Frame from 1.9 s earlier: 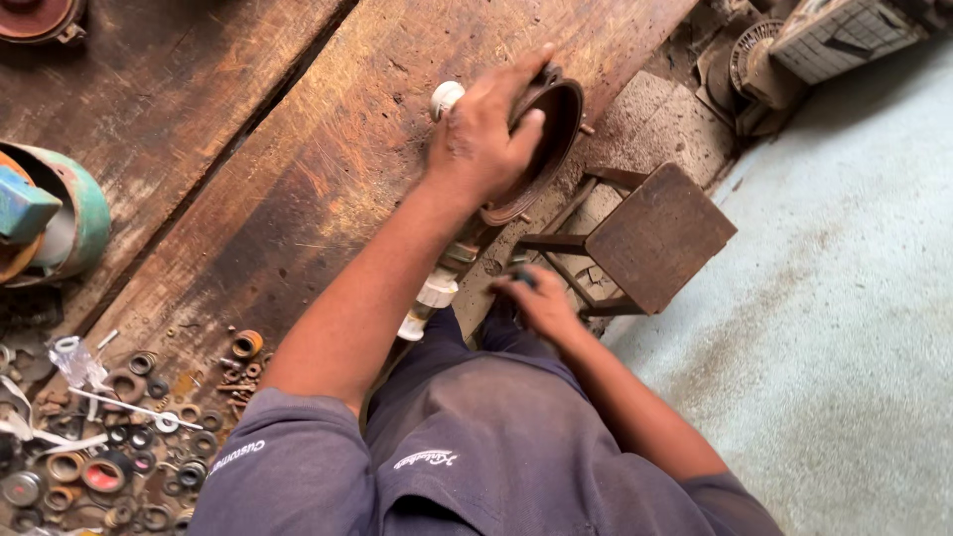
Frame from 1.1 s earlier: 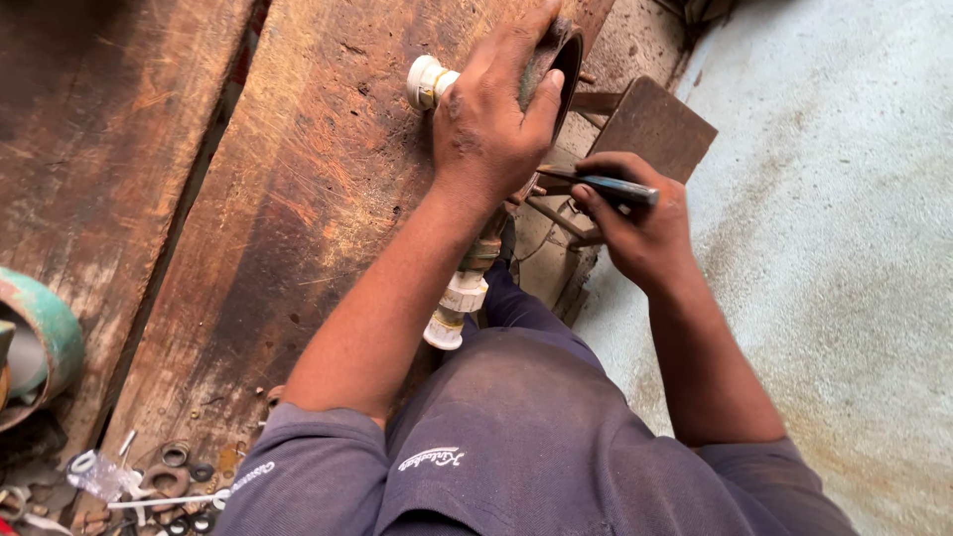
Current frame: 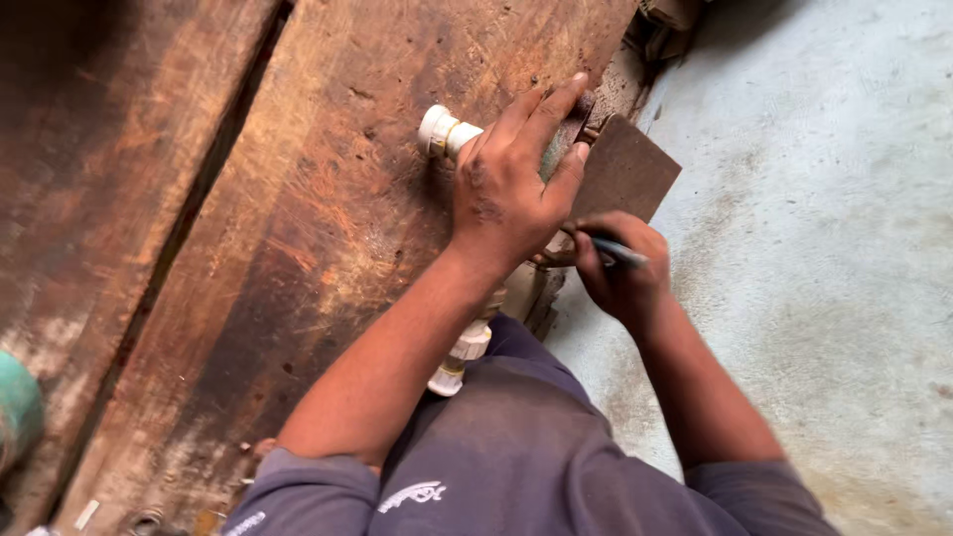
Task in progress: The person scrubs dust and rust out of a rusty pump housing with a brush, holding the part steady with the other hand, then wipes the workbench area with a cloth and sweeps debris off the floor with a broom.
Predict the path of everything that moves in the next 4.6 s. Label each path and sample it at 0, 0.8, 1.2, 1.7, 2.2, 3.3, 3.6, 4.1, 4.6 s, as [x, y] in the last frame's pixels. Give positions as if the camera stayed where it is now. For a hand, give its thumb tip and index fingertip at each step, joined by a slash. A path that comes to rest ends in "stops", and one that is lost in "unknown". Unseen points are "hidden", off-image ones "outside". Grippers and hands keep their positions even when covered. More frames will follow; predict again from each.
rusty green pump housing with white pipe fittings: [554, 155] [551, 157] [552, 155] [554, 148] [555, 146] [548, 151] [521, 164] [470, 175] [466, 169]
steel chisel: [608, 247] [576, 241] [563, 251] [578, 215] [609, 209] [647, 198] [633, 141] [641, 163] [584, 198]
left hand: [579, 152]/[573, 73] [578, 149]/[575, 75] [579, 151]/[577, 73] [579, 141]/[580, 66] [573, 146]/[576, 66] [574, 159]/[526, 69] [521, 243]/[434, 181] [443, 232]/[388, 211] [451, 198]/[358, 182]
right hand: [561, 243]/[563, 229] [561, 230]/[563, 215] [555, 237]/[564, 227] [560, 223]/[567, 218] [566, 225]/[573, 212] [633, 185]/[631, 171] [629, 131]/[618, 120] [632, 159]/[625, 148] [573, 206]/[562, 194]

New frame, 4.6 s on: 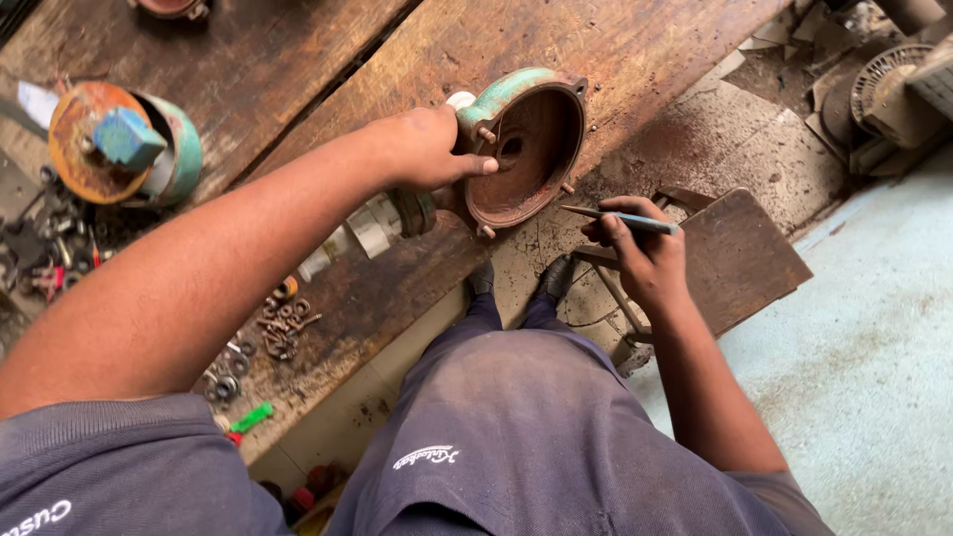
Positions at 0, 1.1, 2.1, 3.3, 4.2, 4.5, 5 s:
rusty green pump housing with white pipe fittings: [518, 152] [534, 152] [533, 153] [526, 151] [536, 155] [548, 144] [551, 146]
steel chisel: [622, 219] [552, 234] [577, 260] [589, 254] [600, 243] [600, 233] [649, 211]
left hand: [491, 165]/[434, 134] [539, 173]/[576, 100] [533, 182]/[575, 109] [527, 184]/[574, 108] [541, 188]/[583, 114] [552, 169]/[597, 96] [573, 144]/[611, 80]
right hand: [607, 220]/[604, 209] [548, 233]/[555, 232] [565, 237]/[568, 234] [579, 231]/[582, 228] [590, 225]/[600, 218] [586, 216]/[593, 213] [616, 191]/[618, 184]

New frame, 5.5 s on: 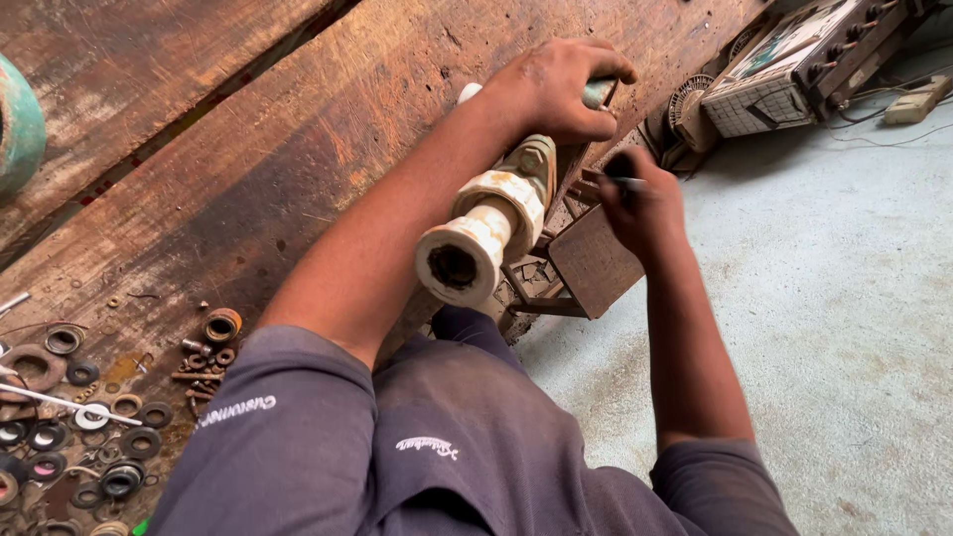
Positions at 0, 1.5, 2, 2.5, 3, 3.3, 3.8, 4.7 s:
rusty green pump housing with white pipe fittings: [569, 141] [576, 141] [572, 139] [569, 145] [572, 141] [571, 145] [580, 134] [587, 131]
steel chisel: [614, 180] [641, 126] [667, 131] [627, 133] [655, 136] [627, 163] [650, 164] [637, 165]
left hand: [600, 125]/[626, 74] [610, 136]/[623, 56] [603, 140]/[617, 62] [602, 142]/[615, 70] [604, 137]/[621, 58] [594, 138]/[622, 63] [592, 141]/[633, 54] [595, 150]/[644, 58]
right hand: [606, 177]/[617, 169] [658, 107]/[634, 133] [630, 120]/[628, 116] [614, 139]/[618, 141] [610, 147]/[611, 145] [615, 161]/[617, 157] [615, 162]/[608, 167] [612, 163]/[610, 158]

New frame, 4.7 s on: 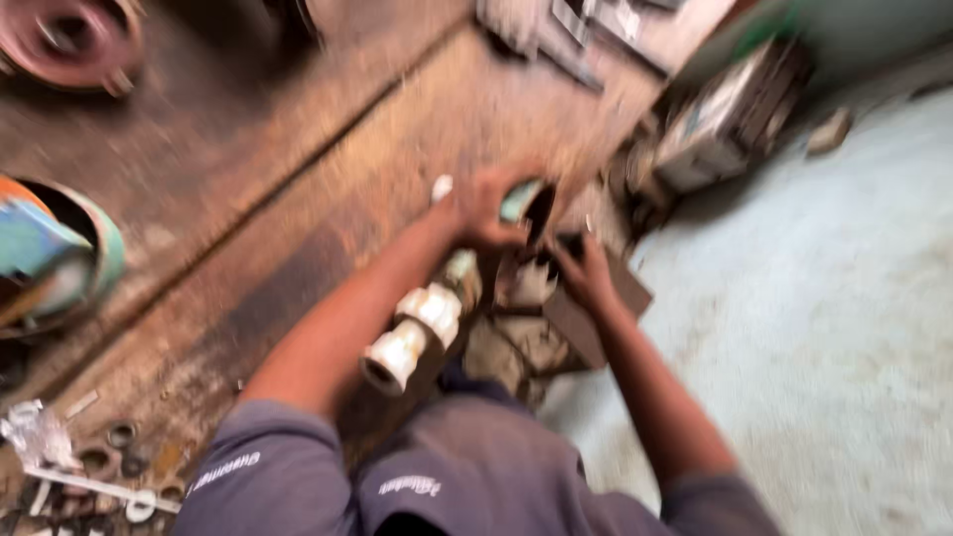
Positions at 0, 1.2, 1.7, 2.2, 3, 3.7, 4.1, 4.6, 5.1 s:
rusty green pump housing with white pipe fittings: [518, 223] [477, 274] hidden hidden [474, 243] [455, 246] [424, 265] [382, 294] [391, 300]
steel chisel: [572, 241] [530, 90] [560, 79] stops
paintbrush with orange handle and red band: hidden hidden outside outside [668, 252] [621, 248] [538, 214] [496, 216] [488, 311]
left hand: [528, 236]/[547, 166] [432, 302]/[441, 256] unknown
right hand: [554, 242]/[553, 239] [529, 130]/[519, 120] outside outside [681, 307]/[688, 288] [624, 297]/[622, 283] [529, 264]/[525, 237] [499, 261]/[489, 231] [530, 332]/[512, 305]

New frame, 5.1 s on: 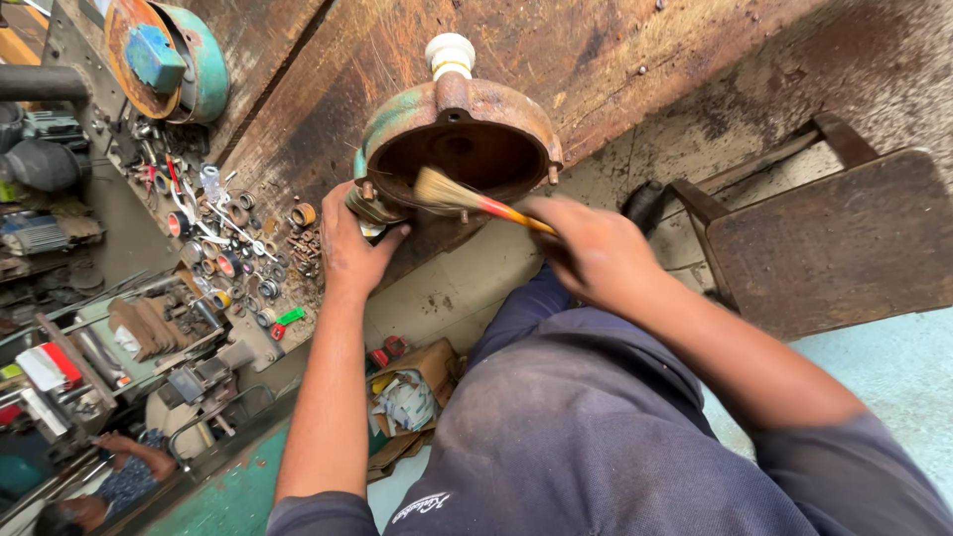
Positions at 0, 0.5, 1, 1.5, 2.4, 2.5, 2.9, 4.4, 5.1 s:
rusty green pump housing with white pipe fittings: [456, 152] [454, 148] [463, 133] [488, 109] [499, 117] [479, 134] [422, 165] outside [497, 15]
paintbrush with orange handle and red band: [491, 205] [444, 185] [457, 161] [593, 150] [749, 119] [765, 122] [778, 126] outside outside
left hand: [405, 231]/[361, 184] [386, 228]/[360, 186] [391, 220]/[364, 180] [400, 226]/[347, 167] [383, 219]/[355, 188] [382, 219]/[351, 190] [398, 209]/[352, 185] outside outside
right hand: [547, 249]/[526, 209] [508, 217]/[488, 191] [519, 198]/[490, 162] [624, 217]/[636, 166] [707, 224]/[725, 198] [717, 228]/[736, 201] [722, 227]/[742, 204] [835, 36]/[883, 8] outside

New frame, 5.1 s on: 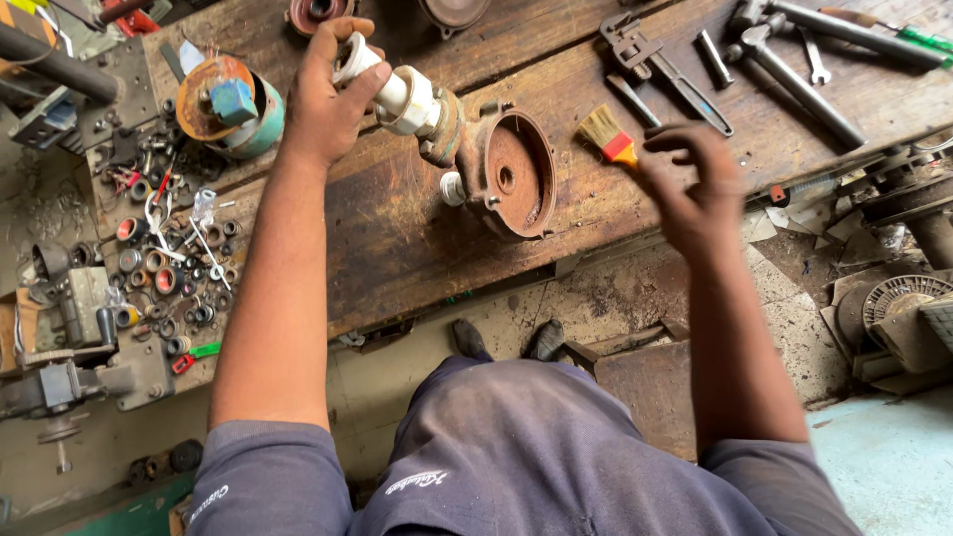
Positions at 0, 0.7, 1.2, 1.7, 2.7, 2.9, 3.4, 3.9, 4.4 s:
rusty green pump housing with white pipe fittings: [506, 173] [506, 174] [476, 173] [443, 181] [509, 191] [513, 191] [518, 194] [520, 206] [540, 178]
left hand: [383, 72]/[365, 32] [370, 59]/[357, 40] [310, 14]/outside [283, 47]/[284, 50] [355, 130]/[319, 122] [356, 136]/[325, 127] [365, 169]/[337, 160] [367, 144]/[345, 136] [306, 138]/[353, 104]
right hand: [633, 162]/[647, 141] [636, 451]/[643, 420] [573, 253]/[585, 240] [550, 297]/[560, 287] [576, 292]/[585, 281] [584, 288]/[596, 279] [601, 274]/[619, 263] [599, 301]/[611, 291] [420, 256]/[453, 115]

